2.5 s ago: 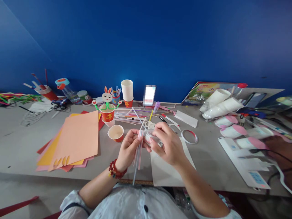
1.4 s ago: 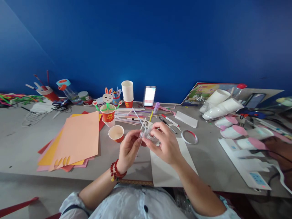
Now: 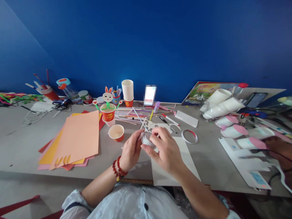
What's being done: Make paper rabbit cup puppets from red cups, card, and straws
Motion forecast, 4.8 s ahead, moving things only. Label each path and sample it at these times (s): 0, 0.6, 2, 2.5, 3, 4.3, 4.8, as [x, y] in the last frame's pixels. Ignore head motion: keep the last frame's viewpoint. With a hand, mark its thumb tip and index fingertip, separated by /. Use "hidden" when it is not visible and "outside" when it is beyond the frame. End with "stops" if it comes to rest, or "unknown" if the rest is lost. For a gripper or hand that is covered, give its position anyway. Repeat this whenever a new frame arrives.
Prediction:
bundle of pink and blue straws: [141, 136] [139, 136] [138, 136] [136, 133] hidden [139, 137] [137, 142]
clear tape roll: [147, 139] [151, 135] [144, 145] [139, 141] [131, 151] [139, 151] [148, 145]
left hand: [140, 140]/[145, 130] [140, 138]/[142, 133] [138, 139]/[138, 134] [138, 137]/[135, 132] unknown
right hand: [144, 145]/[150, 146] [148, 139]/[152, 142] [139, 153]/[147, 151] [136, 150]/[143, 149] [129, 162]/[133, 156] [139, 164]/[145, 151] [150, 155]/[150, 150]

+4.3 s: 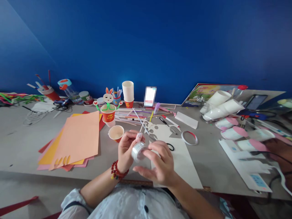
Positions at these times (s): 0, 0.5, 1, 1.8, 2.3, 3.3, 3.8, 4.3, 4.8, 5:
bundle of pink and blue straws: [139, 138] [137, 143] [137, 147] [137, 152] [135, 152] [140, 152] [142, 152] [137, 155] [139, 154] [146, 154]
clear tape roll: [139, 151] [147, 146] [151, 142] [148, 141] [148, 141] [144, 144] [132, 137] [137, 132] [137, 134] [138, 135]
left hand: [139, 139]/[139, 140] [137, 136]/[138, 133] [139, 136]/[139, 135] [138, 136]/[137, 140] [139, 136]/[138, 137] [145, 144]/[140, 136] [142, 139]/[138, 134] [144, 137]/[142, 131] stops
right hand: [139, 164]/[144, 152] [149, 156]/[149, 151] [149, 148]/[153, 147] [149, 147]/[151, 145] [149, 147]/[151, 146] [143, 154]/[146, 145] [164, 149]/[165, 148] [160, 144]/[160, 142] [146, 137]/[145, 134] [146, 136]/[147, 133]

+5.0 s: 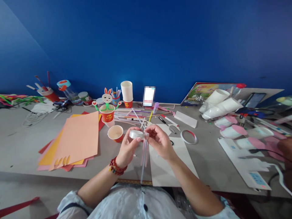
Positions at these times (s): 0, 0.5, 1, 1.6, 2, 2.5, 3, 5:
bundle of pink and blue straws: [145, 153] [153, 157] [164, 161] [147, 147] [150, 142] [150, 143] [152, 144] [172, 157]
clear tape roll: [136, 134] [136, 139] [137, 149] [131, 142] [131, 141] [135, 143] hidden [136, 148]
black-handled scissors: [168, 144] [168, 144] [168, 144] [162, 145] [164, 144] [166, 155] [161, 160] hidden
left hand: [141, 137]/[139, 130] [137, 143]/[139, 134] [142, 145]/[145, 143] [134, 131]/[134, 136] [133, 131]/[133, 134] [138, 132]/[135, 135] [138, 134]/[141, 133] [142, 146]/[146, 134]
right hand: [145, 136]/[146, 132] [149, 136]/[151, 134] [146, 141]/[147, 138] [165, 147]/[166, 144] [168, 146]/[169, 146] [164, 155]/[168, 155] [156, 162]/[163, 163] unknown

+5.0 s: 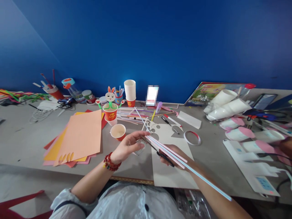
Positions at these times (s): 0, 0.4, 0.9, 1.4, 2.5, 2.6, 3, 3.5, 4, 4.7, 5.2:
bundle of pink and blue straws: [176, 158] [176, 153] [176, 142] [177, 143] [180, 145] [181, 146] [187, 138] [188, 136] [189, 136] [189, 137] [166, 131]
clear tape roll: [139, 148] [139, 147] [140, 145] [139, 147] [141, 146] [141, 147] [141, 153] [142, 154] [142, 155] [144, 156] [137, 143]
black-handled scissors: hidden [160, 154] [155, 168] [147, 164] [159, 164] [158, 161] [153, 152] [154, 152] [156, 153] [156, 154] [174, 151]
left hand: [145, 145]/[149, 134] [144, 145]/[149, 133] [144, 144]/[146, 129] [144, 145]/[146, 130] [145, 149]/[147, 131] [145, 150]/[148, 131] [145, 158]/[151, 133] [146, 161]/[153, 134] [148, 162]/[153, 134] [149, 162]/[154, 136] [143, 145]/[144, 126]

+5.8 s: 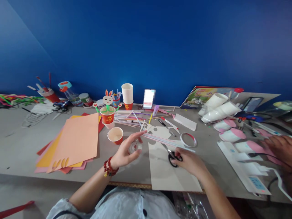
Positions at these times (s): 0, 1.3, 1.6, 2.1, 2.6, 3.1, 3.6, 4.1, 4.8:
bundle of pink and blue straws: [167, 142] [185, 151] [179, 152] [161, 153] [151, 159] [150, 159] [149, 158] [151, 157] [146, 155]
clear tape roll: [136, 147] hidden hidden [153, 121] stops
left hand: [141, 150]/[144, 132] [165, 125]/[165, 119] [157, 126]/[160, 121] [154, 140]/[156, 131] [143, 141]/[147, 132] [142, 140]/[146, 135] [144, 134]/[145, 134] [143, 131]/[149, 129] [146, 132]/[149, 133]
right hand: [175, 159]/[177, 158] [180, 139]/[178, 141] [174, 141]/[173, 144] [157, 146]/[156, 150] [147, 151]/[144, 155] [146, 150]/[144, 155] [144, 149]/[145, 153] [148, 145]/[148, 147] [142, 148]/[145, 150]

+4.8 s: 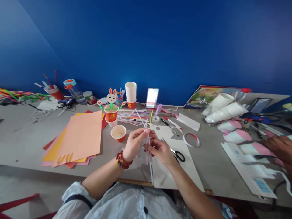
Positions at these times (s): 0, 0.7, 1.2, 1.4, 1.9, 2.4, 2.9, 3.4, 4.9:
bundle of pink and blue straws: [149, 153] [148, 152] [147, 149] [147, 149] [154, 146] [147, 148] stops
black-handled scissors: [174, 152] [174, 152] [174, 152] [174, 152] [174, 152] [174, 152] [174, 152] [173, 152] [167, 154]
single red paper cup: [119, 133] [119, 133] [119, 133] [119, 133] [119, 133] [119, 133] [117, 129] [128, 136] [128, 132]
left hand: [149, 130]/[152, 131] [148, 131]/[149, 130] [146, 126]/[147, 128] [147, 129]/[148, 129] [136, 138]/[137, 127] [121, 137]/[112, 123] [120, 136]/[112, 124] [130, 142]/[126, 128] [126, 127]/[133, 126]
right hand: [145, 145]/[147, 148] [144, 144]/[147, 148] [143, 145]/[146, 150] [143, 143]/[144, 148] [150, 141]/[151, 146] [151, 140]/[152, 139] [176, 153]/[179, 151] [177, 157]/[178, 157] [168, 158]/[168, 157]

